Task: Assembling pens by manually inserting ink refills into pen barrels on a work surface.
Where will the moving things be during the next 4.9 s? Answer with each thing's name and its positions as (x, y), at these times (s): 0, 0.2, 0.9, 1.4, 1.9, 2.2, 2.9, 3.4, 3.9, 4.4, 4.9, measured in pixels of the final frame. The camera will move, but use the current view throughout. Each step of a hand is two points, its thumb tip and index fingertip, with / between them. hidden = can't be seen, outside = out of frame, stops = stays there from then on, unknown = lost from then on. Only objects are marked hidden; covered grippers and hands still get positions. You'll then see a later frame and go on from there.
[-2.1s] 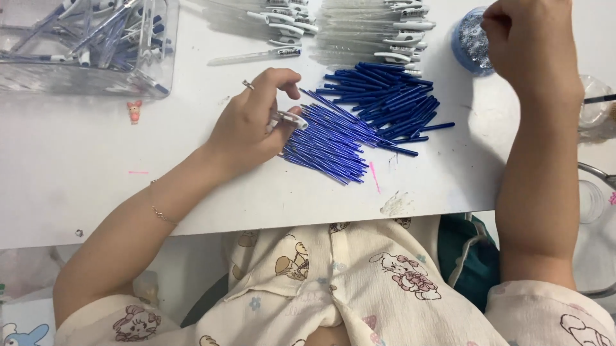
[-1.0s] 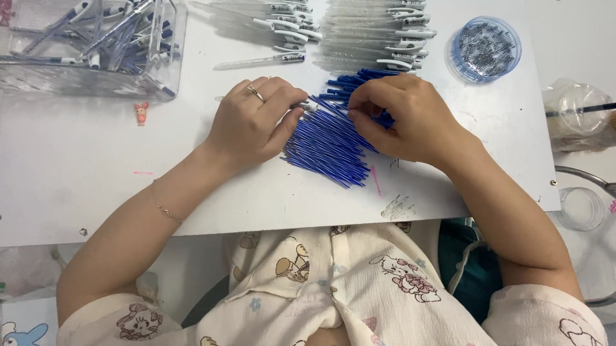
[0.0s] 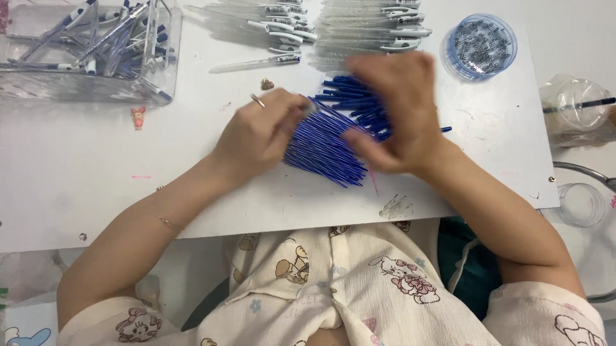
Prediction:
clear pen barrel with white clip: (296, 110) (271, 82) (285, 101) (288, 109) (278, 113) (278, 112) (291, 123) (289, 125) hidden hidden hidden
dark blue pen plunger tube: hidden hidden (351, 93) (331, 104) (333, 115) (328, 109) (335, 119) hidden hidden hidden hidden
left hand: (298, 112)/(305, 107) (262, 80)/(277, 81) (288, 100)/(293, 97) (298, 110)/(300, 104) (309, 116)/(310, 107) (307, 111)/(306, 100) (315, 121)/(311, 104) (311, 124)/(313, 118) (97, 24)/outside (223, 59)/(227, 44) (244, 76)/(245, 70)
right hand: (350, 124)/(351, 74) (361, 89)/(362, 77) (355, 89)/(344, 83) (347, 103)/(335, 97) (332, 115)/(322, 101) (335, 110)/(323, 97) (319, 125)/(314, 93) (324, 122)/(324, 119) (442, 38)/(438, 43) (475, 54)/(464, 41) (485, 52)/(475, 51)

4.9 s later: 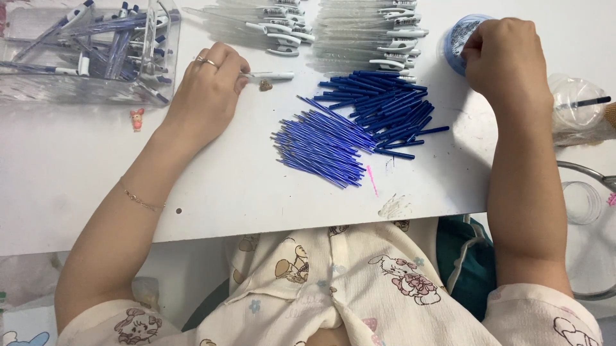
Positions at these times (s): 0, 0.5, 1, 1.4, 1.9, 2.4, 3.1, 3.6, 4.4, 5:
clear pen barrel with white clip: (252, 75) (255, 78) (255, 76) (298, 99) (305, 104) (288, 93) (279, 88) (285, 93) (282, 76) (287, 92)
thin blue ink refill: (326, 111) (326, 111) (326, 111) (326, 111) (326, 111) (342, 116) (346, 76) (345, 83) (278, 80) (285, 93)
left hand: (241, 78)/(242, 72) (244, 82)/(246, 76) (245, 81)/(246, 73) (287, 110)/(284, 101) (294, 117)/(292, 109) (271, 101)/(273, 95) (257, 97)/(264, 91) (261, 98)/(270, 95) (269, 98)/(273, 85) (267, 101)/(276, 92)
right hand: (480, 53)/(471, 52) (472, 57)/(474, 36) (483, 38)/(475, 31) (373, 69)/(382, 67) (346, 101)/(345, 78) (337, 118)/(343, 118) (359, 82)/(362, 79) (363, 74)/(366, 72) (355, 91)/(357, 79) (363, 74)/(360, 70)

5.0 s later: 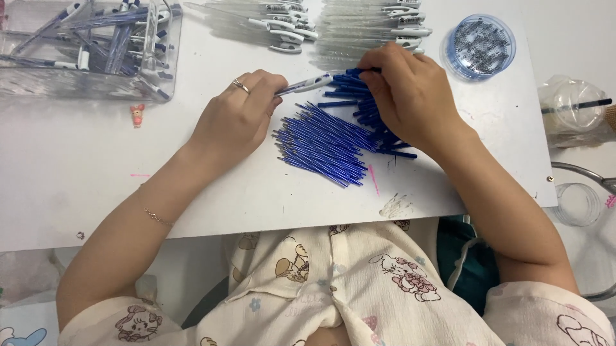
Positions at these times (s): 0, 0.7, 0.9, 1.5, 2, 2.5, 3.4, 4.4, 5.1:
clear pen barrel with white clip: (291, 89) (297, 96) (298, 98) (310, 97) (302, 92) (108, 29) hidden hidden hidden
clear pen barrel with white clip: hidden hidden hidden hidden hidden hidden hidden (225, 22) (309, 86)
thin blue ink refill: (288, 90) (294, 97) (295, 98) (307, 97) (299, 92) hidden hidden hidden hidden
thin blue ink refill: hidden hidden hidden hidden hidden hidden (330, 126) hidden (365, 54)
dark blue pen plunger tube: (360, 71) (342, 93) (345, 91) (356, 91) (345, 91) hidden hidden hidden hidden
left hand: (269, 98)/(278, 89) (270, 95)/(283, 98) (270, 92)/(285, 100) (282, 91)/(298, 98) (268, 80)/(281, 87) (96, 63)/(100, 38) (302, 122)/(304, 120) (232, 43)/(247, 15) (320, 96)/(314, 81)
right hand: (367, 72)/(364, 68) (365, 82)/(339, 79) (361, 85)/(343, 72) (351, 102)/(344, 75) (361, 84)/(357, 85) (488, 55)/(489, 41) (483, 41)/(482, 39) (361, 88)/(356, 84) (361, 76)/(355, 77)

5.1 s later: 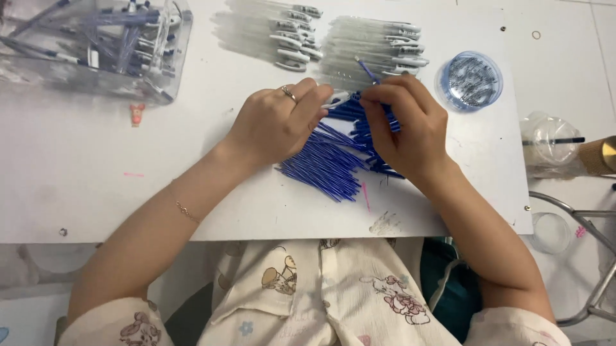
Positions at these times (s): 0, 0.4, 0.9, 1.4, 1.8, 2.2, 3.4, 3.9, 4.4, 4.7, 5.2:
clear pen barrel with white clip: (318, 103) (321, 113) (320, 115) (320, 114) (308, 100) (309, 105) (279, 65) (309, 95) (313, 103) (315, 110) (321, 115)
thin blue ink refill: (373, 79) (376, 81) (361, 90) (360, 93) (374, 84) (369, 90) hidden hidden hidden hidden hidden
dark blue pen plunger tube: hidden hidden hidden hidden hidden hidden hidden hidden (360, 97) (373, 88) (346, 109)
left hand: (327, 114)/(322, 99) (331, 117)/(331, 104) (333, 120)/(333, 106) (330, 121)/(332, 107) (314, 103)/(322, 91) (314, 106)/(323, 96) (276, 69)/(293, 65) (308, 97)/(319, 94) (318, 104)/(324, 100) (324, 111)/(327, 105) (332, 116)/(335, 109)
right hand: (368, 99)/(362, 99) (377, 96)/(366, 100) (367, 103)/(359, 109) (365, 108)/(353, 107) (400, 82)/(381, 78) (413, 73)/(386, 82) (348, 122)/(352, 115) (353, 124)/(359, 121) (367, 97)/(367, 93) (384, 86)/(375, 79) (362, 104)/(354, 105)

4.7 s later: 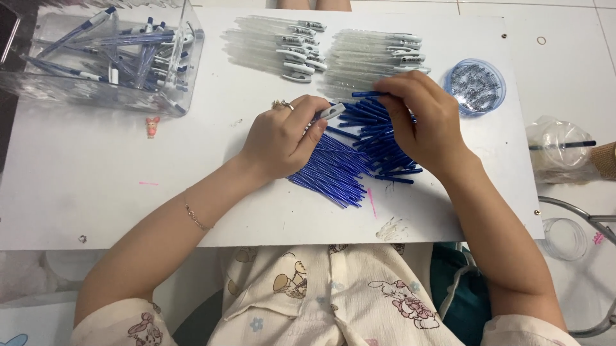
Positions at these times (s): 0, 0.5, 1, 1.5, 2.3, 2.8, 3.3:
clear pen barrel with white clip: (316, 117) (321, 122) (244, 54) hidden hidden hidden hidden
clear pen barrel with white clip: hidden hidden hidden hidden (277, 81) (317, 113) (305, 92)
clear pen barrel with white clip: hidden hidden hidden hidden (282, 87) (266, 85) (266, 85)
dark blue pen plunger tube: (371, 94) (345, 115) hidden hidden hidden hidden hidden
left hand: (324, 118)/(327, 113) (332, 123)/(335, 116) (246, 58)/(251, 48) (149, 31)/outside (281, 84)/(280, 78) (321, 114)/(317, 110) (301, 95)/(311, 83)
right hand: (382, 92)/(372, 86) (361, 110)/(353, 112) (403, 87)/(397, 68) (474, 94)/(471, 90) (406, 78)/(398, 77) (372, 103)/(367, 104) (345, 132)/(354, 109)

